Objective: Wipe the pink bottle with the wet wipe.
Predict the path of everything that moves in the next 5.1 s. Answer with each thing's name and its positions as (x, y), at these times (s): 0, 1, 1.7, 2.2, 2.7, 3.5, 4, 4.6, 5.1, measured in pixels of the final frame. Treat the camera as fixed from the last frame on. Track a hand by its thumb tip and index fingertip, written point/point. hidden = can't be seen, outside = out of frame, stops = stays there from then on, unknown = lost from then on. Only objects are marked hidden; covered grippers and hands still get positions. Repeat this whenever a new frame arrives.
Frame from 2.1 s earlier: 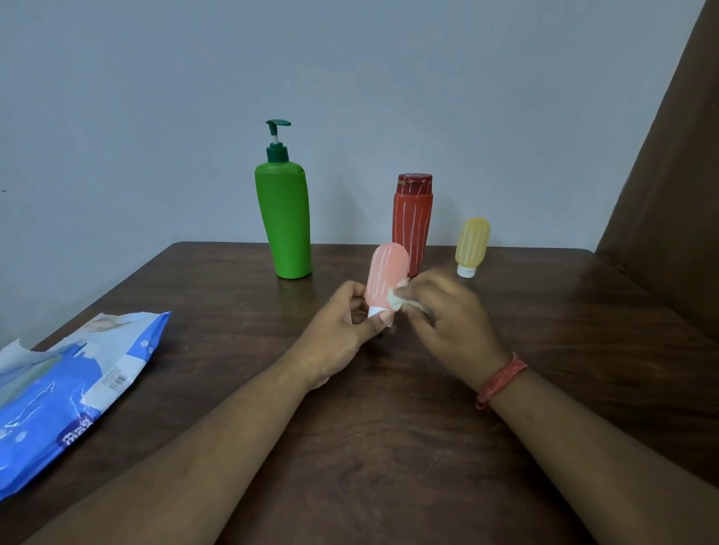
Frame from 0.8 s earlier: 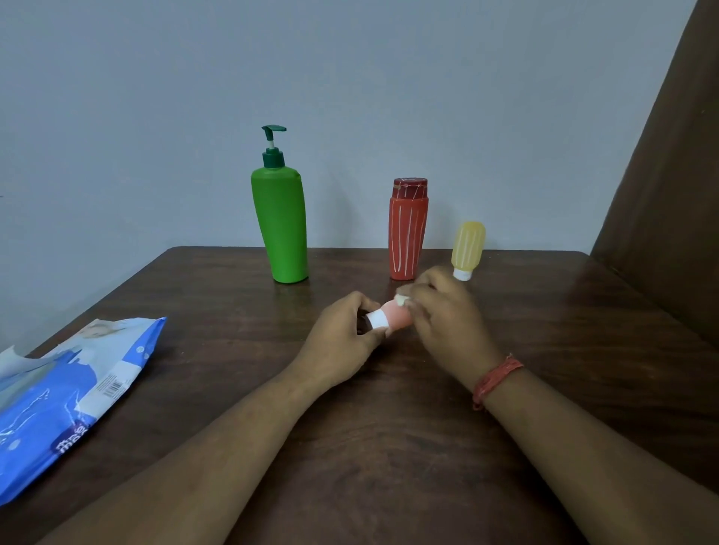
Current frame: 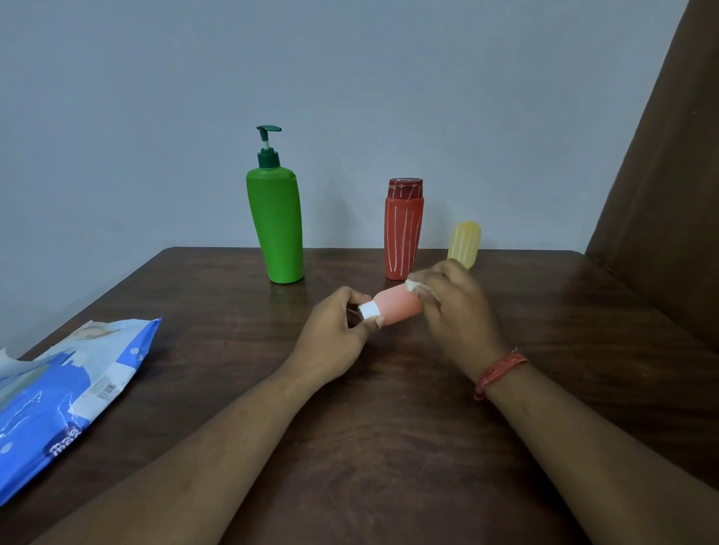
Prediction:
small pink bottle with white cap: (397, 302) (395, 285) (394, 283) (393, 284) (398, 296) (407, 288) (404, 294) (385, 279) (397, 282)
white wet wipe: (415, 287) hidden (392, 288) (415, 277) (418, 273) (373, 297) (424, 265) (394, 287) (432, 269)
left hand: (378, 317)/(371, 302) (380, 316)/(375, 310) (377, 304)/(372, 305) (379, 318)/(368, 313) (399, 330)/(381, 321) (389, 329)/(374, 320) (385, 324)/(375, 317) (391, 309)/(374, 312) (384, 315)/(381, 315)
right hand: (422, 288)/(411, 277) (392, 312)/(380, 301) (400, 305)/(390, 294) (421, 286)/(415, 272) (426, 278)/(417, 259) (394, 325)/(372, 307) (436, 275)/(427, 256) (404, 301)/(389, 288) (439, 262)/(435, 246)

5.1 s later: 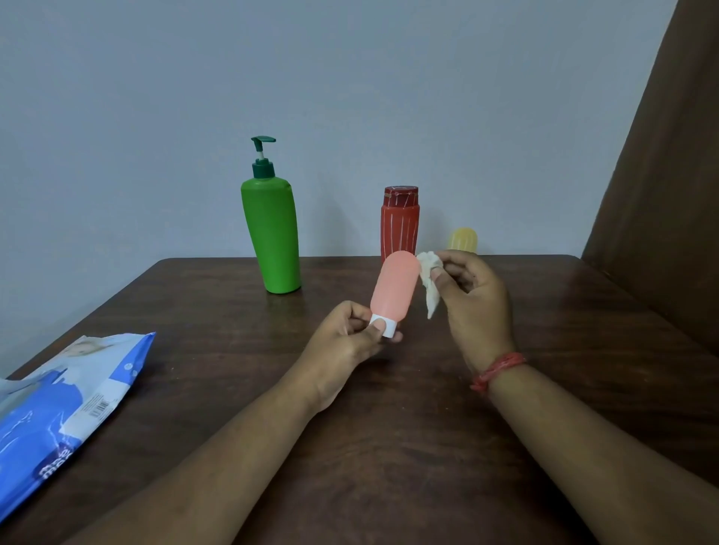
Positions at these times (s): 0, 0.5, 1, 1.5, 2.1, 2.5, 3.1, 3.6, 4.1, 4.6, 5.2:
small pink bottle with white cap: (394, 290) (381, 290) (375, 288) (387, 293) (390, 295) (391, 297) (396, 298) (397, 303) (389, 297) (395, 303) (391, 297)
white wet wipe: (429, 276) (400, 279) (414, 281) (418, 283) (426, 273) (414, 281) (412, 268) (402, 273) (390, 287) (398, 276) (393, 287)
left hand: (381, 324)/(379, 324) (366, 315)/(385, 311) (382, 309)/(382, 315) (387, 309)/(393, 319) (392, 313)/(395, 320) (393, 317)/(398, 322) (392, 320)/(399, 328) (401, 327)/(401, 328) (392, 326)/(397, 327) (392, 326)/(387, 326) (385, 321)/(384, 321)
right hand: (436, 270)/(432, 254) (393, 289)/(395, 265) (418, 281)/(423, 261) (427, 280)/(426, 266) (427, 272)/(429, 267) (423, 280)/(433, 263) (422, 285)/(412, 269) (423, 287)/(406, 271) (409, 308)/(391, 288) (415, 289)/(400, 276) (407, 297)/(396, 289)

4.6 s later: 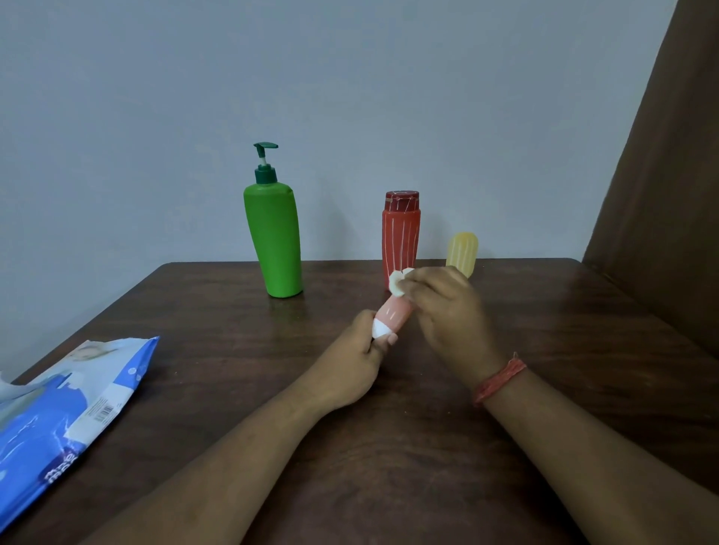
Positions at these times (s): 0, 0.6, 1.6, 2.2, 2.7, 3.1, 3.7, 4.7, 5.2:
small pink bottle with white cap: (397, 308) (392, 302) (393, 304) (383, 290) (398, 301) (397, 303) (397, 306) (405, 308) (380, 289)
white wet wipe: (399, 281) (394, 292) (396, 291) (381, 306) (418, 272) (415, 274) (405, 275) (413, 276) (383, 300)
left hand: (393, 330)/(389, 331) (386, 326)/(385, 325) (387, 325)/(387, 330) (375, 308)/(387, 328) (384, 327)/(399, 333) (384, 329)/(397, 336) (387, 329)/(397, 337) (388, 332)/(389, 339) (368, 312)/(380, 326)
right hand: (417, 294)/(401, 281) (408, 302)/(397, 293) (412, 302)/(395, 292) (395, 312)/(391, 311) (432, 285)/(423, 273) (425, 289)/(417, 278) (423, 287)/(411, 277) (439, 289)/(417, 274) (398, 309)/(388, 307)

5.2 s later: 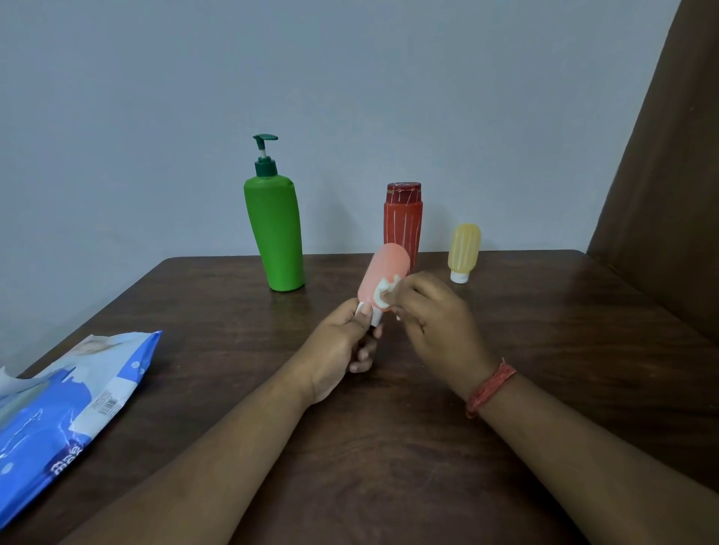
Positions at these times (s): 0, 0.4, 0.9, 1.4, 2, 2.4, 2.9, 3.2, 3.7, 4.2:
small pink bottle with white cap: (382, 281) (396, 290) (403, 297) (394, 293) (386, 282) (385, 284) (378, 276) (362, 280) (400, 292) (388, 279)
white wet wipe: (385, 292) (417, 265) (421, 263) (396, 281) (401, 288) (401, 289) (387, 303) (376, 304) (412, 263) (374, 295)
left hand: (370, 304)/(383, 318) (388, 314)/(393, 331) (390, 324)/(395, 340) (381, 316)/(386, 333) (378, 306)/(388, 319) (376, 308)/(389, 320) (367, 304)/(389, 309) (371, 311)/(366, 301) (378, 310)/(387, 319) (369, 300)/(385, 321)
right hand: (400, 301)/(390, 299) (433, 276)/(424, 271) (437, 273)/(425, 260) (414, 294)/(399, 283) (413, 296)/(404, 288) (412, 295)/(402, 284) (394, 307)/(387, 296) (388, 314)/(377, 304) (422, 271)/(414, 259) (386, 307)/(375, 298)

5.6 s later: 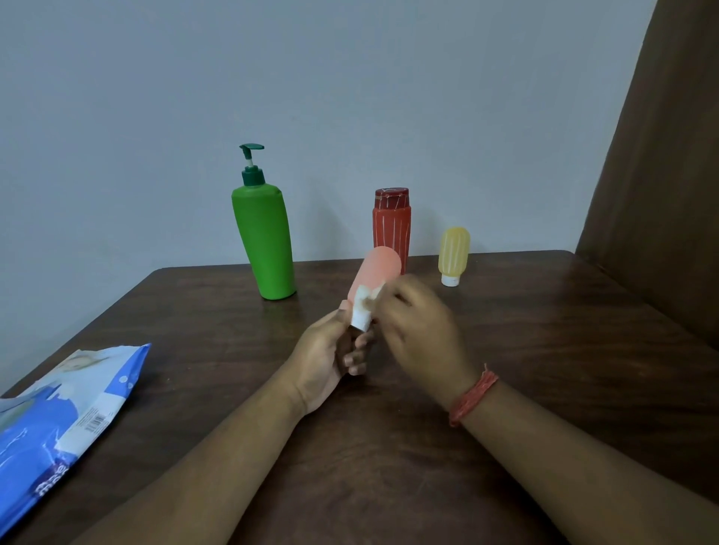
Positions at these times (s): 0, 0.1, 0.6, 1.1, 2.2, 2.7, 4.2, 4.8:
small pink bottle with white cap: (373, 282) (371, 281) (396, 302) (403, 307) (355, 277) (355, 280) (342, 277) (353, 288)
white wet wipe: (365, 299) (360, 299) (401, 265) (423, 269) (369, 300) (361, 306) (380, 320) (385, 330)
left hand: (353, 301)/(377, 319) (354, 299)/(374, 320) (373, 310)/(388, 331) (370, 316)/(394, 343) (340, 298)/(373, 305) (353, 307)/(379, 310) (358, 306)/(359, 292) (367, 318)/(359, 293)
right hand: (380, 305)/(375, 305) (378, 306)/(374, 310) (416, 267)/(408, 262) (430, 274)/(415, 261) (378, 312)/(367, 295) (377, 317)/(361, 304) (387, 312)/(385, 303) (382, 316)/(378, 312)

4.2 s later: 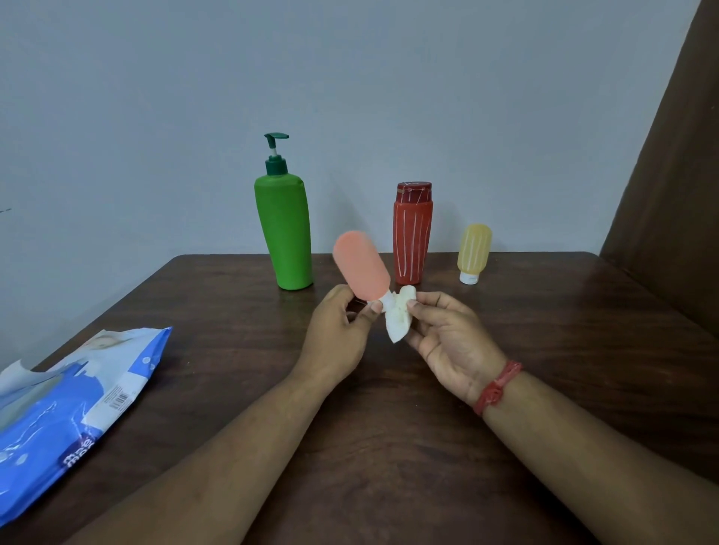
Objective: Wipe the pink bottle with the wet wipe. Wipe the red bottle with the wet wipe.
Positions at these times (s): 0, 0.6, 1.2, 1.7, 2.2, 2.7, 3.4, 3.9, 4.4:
small pink bottle with white cap: (363, 269) (374, 280) (360, 291) (356, 279) (357, 255) stops
white wet wipe: (399, 314) (403, 324) (422, 308) (430, 301) (436, 294) (440, 294) (471, 286) (467, 288) (436, 291)
red bottle with white stripes: (412, 233) (412, 233) (412, 233) (412, 233) (412, 233) (412, 233) (414, 231) (414, 248) (393, 295)
left hand: (378, 299)/(378, 285) (386, 312)/(378, 286) (369, 323)/(348, 298) (364, 305)/(342, 291) (362, 279)/(342, 272) (367, 286)/(340, 280) (420, 271)/(396, 258) (426, 290)/(402, 268) (397, 342)/(383, 309)
right hand: (407, 306)/(405, 297) (401, 310)/(397, 305) (425, 294)/(425, 288) (433, 287)/(431, 283) (441, 279)/(442, 274) (443, 278)/(445, 273) (479, 266)/(483, 265) (475, 272)/(478, 266) (445, 281)/(440, 272)

